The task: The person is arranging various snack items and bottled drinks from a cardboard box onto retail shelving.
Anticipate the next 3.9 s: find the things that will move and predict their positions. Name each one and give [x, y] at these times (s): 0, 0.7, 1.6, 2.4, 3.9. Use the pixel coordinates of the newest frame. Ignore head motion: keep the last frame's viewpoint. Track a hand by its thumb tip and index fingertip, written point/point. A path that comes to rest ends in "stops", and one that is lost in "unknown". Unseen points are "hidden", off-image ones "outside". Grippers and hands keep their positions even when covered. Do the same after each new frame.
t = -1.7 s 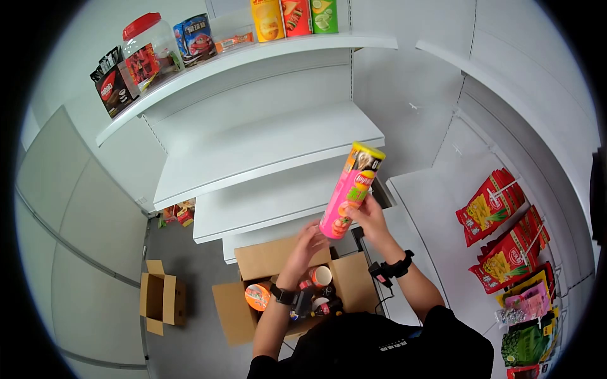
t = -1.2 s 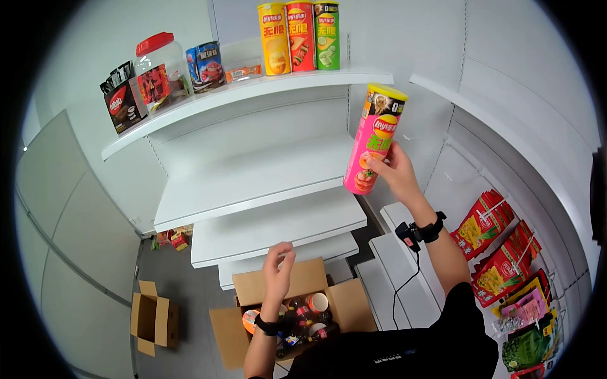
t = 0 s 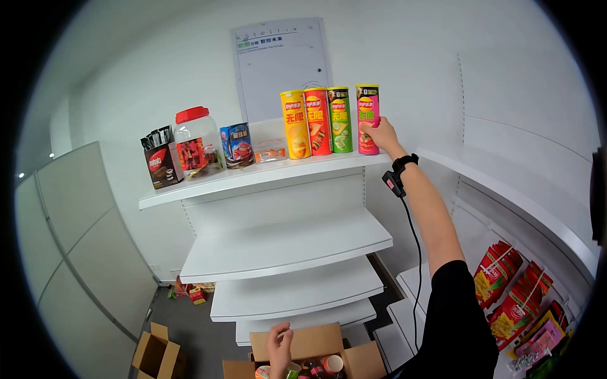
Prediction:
left hand: [291, 332]/[288, 326] [293, 329]/[291, 323] [296, 335]/[294, 329] [292, 354]/[291, 351] [247, 376]/[248, 375]
right hand: [362, 125]/[374, 122] [356, 126]/[369, 122] [365, 130]/[380, 127] [387, 252]/[383, 256] outside

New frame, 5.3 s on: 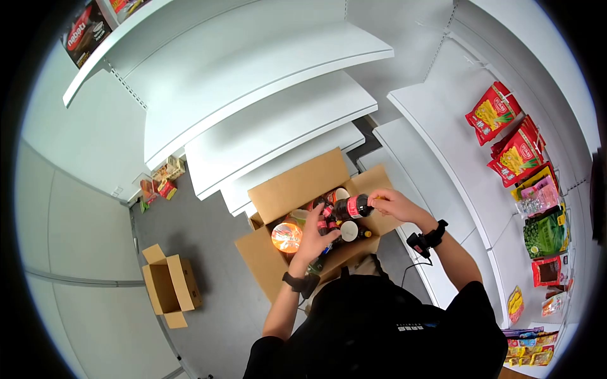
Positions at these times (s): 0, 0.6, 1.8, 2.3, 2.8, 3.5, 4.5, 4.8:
cola bottle with yellow cap: [355, 207] [350, 179] [360, 64] outside outside outside hidden hidden
left hand: [337, 231]/[323, 205] [339, 211]/[342, 189] [341, 135]/[344, 122] [295, 177]/[291, 155] [279, 195]/[274, 176] [284, 196]/[280, 178] [281, 220]/[284, 218] [296, 231]/[298, 232]
right hand: [373, 202]/[372, 206] [370, 157]/[360, 147] [361, 93]/[354, 64] outside outside outside [395, 120]/[391, 119] [384, 164]/[380, 167]

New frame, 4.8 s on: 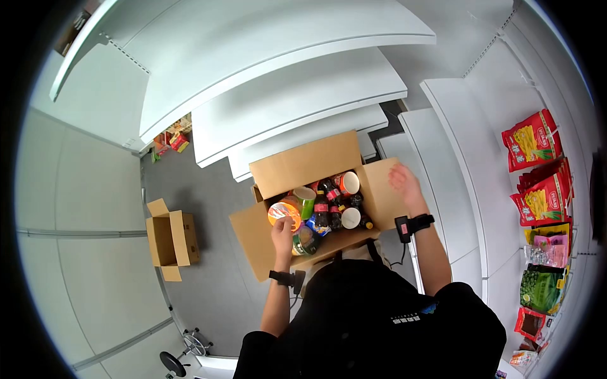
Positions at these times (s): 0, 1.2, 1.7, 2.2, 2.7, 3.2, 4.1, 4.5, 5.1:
cola bottle with yellow cap: [322, 213] [320, 207] [332, 192] [343, 193] [350, 197] [353, 194] hidden hidden hidden
left hand: [289, 218]/[291, 219] [328, 219]/[315, 219] [323, 207]/[330, 206] [319, 215]/[350, 204] [312, 226]/[358, 207] [317, 222]/[352, 200] [302, 197]/[308, 187] [287, 206]/[290, 196] [279, 212]/[282, 202]
right hand: [399, 165]/[394, 166] [410, 195]/[404, 199] [379, 195]/[374, 197] [364, 198]/[358, 186] [363, 226]/[369, 191] [360, 228]/[366, 190] unknown

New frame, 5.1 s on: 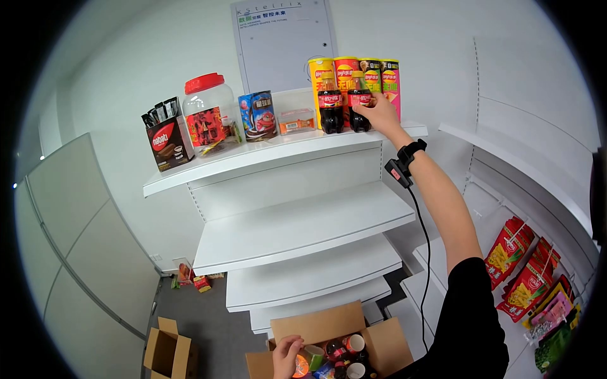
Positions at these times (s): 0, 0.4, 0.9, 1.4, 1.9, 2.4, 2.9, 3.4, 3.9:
left hand: [297, 342]/[299, 338] [297, 343]/[299, 338] [301, 344]/[302, 339] [301, 345]/[303, 341] [301, 345]/[302, 341] [294, 342]/[297, 339] [288, 343]/[292, 341] [282, 345]/[286, 344] [291, 352]/[294, 352]
right hand: [356, 106]/[368, 98] [351, 106]/[363, 98] [350, 107]/[362, 96] [350, 111]/[361, 101] [353, 114]/[359, 110] [383, 157]/[379, 155] [399, 216]/[394, 214] [401, 273]/[396, 271] [389, 321]/[386, 322]

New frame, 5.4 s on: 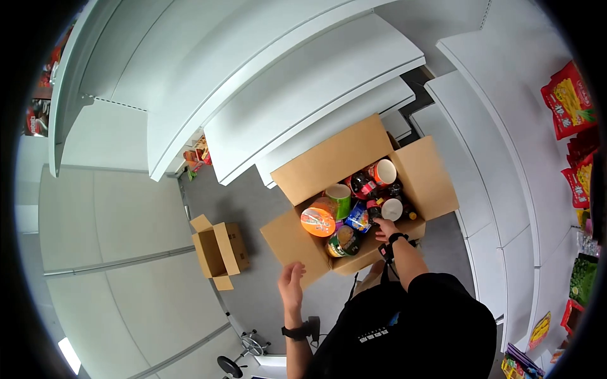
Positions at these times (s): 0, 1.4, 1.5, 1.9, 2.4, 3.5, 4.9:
cola bottle with yellow cap: [374, 209] [375, 192] [375, 192] [368, 208] [348, 208] [345, 213] hidden
left hand: [297, 266]/[301, 264] [330, 229]/[336, 223] [335, 225]/[342, 219] [362, 231]/[374, 220] [361, 234]/[356, 211] [366, 227]/[323, 202] [309, 189]/[277, 171]
right hand: [374, 218]/[377, 220] [389, 206]/[383, 206] [393, 207]/[383, 208] [397, 221]/[375, 221] [393, 228]/[380, 219] [341, 233]/[368, 188] unknown

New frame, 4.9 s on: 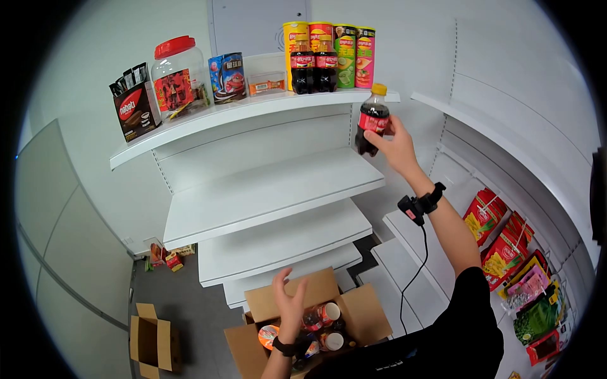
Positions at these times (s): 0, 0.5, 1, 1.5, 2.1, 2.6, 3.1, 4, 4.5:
cola bottle with yellow cap: [372, 121] [364, 71] [357, 68] [349, 67] [347, 67] [346, 68] [346, 68] [346, 68] hidden
left hand: [303, 281]/[290, 270] [295, 284]/[280, 275] [290, 287]/[275, 279] [290, 288]/[275, 280] [287, 291]/[272, 283] [291, 293]/[278, 285] [302, 294]/[290, 283] [301, 317]/[290, 309] [289, 333]/[282, 328]
right hand: [368, 134]/[377, 119] [359, 74]/[368, 70] [350, 71]/[361, 65] [345, 70]/[355, 66] [343, 70]/[351, 65] [356, 77]/[365, 76] [377, 99]/[383, 95] [392, 231]/[390, 229] [371, 298]/[368, 301]

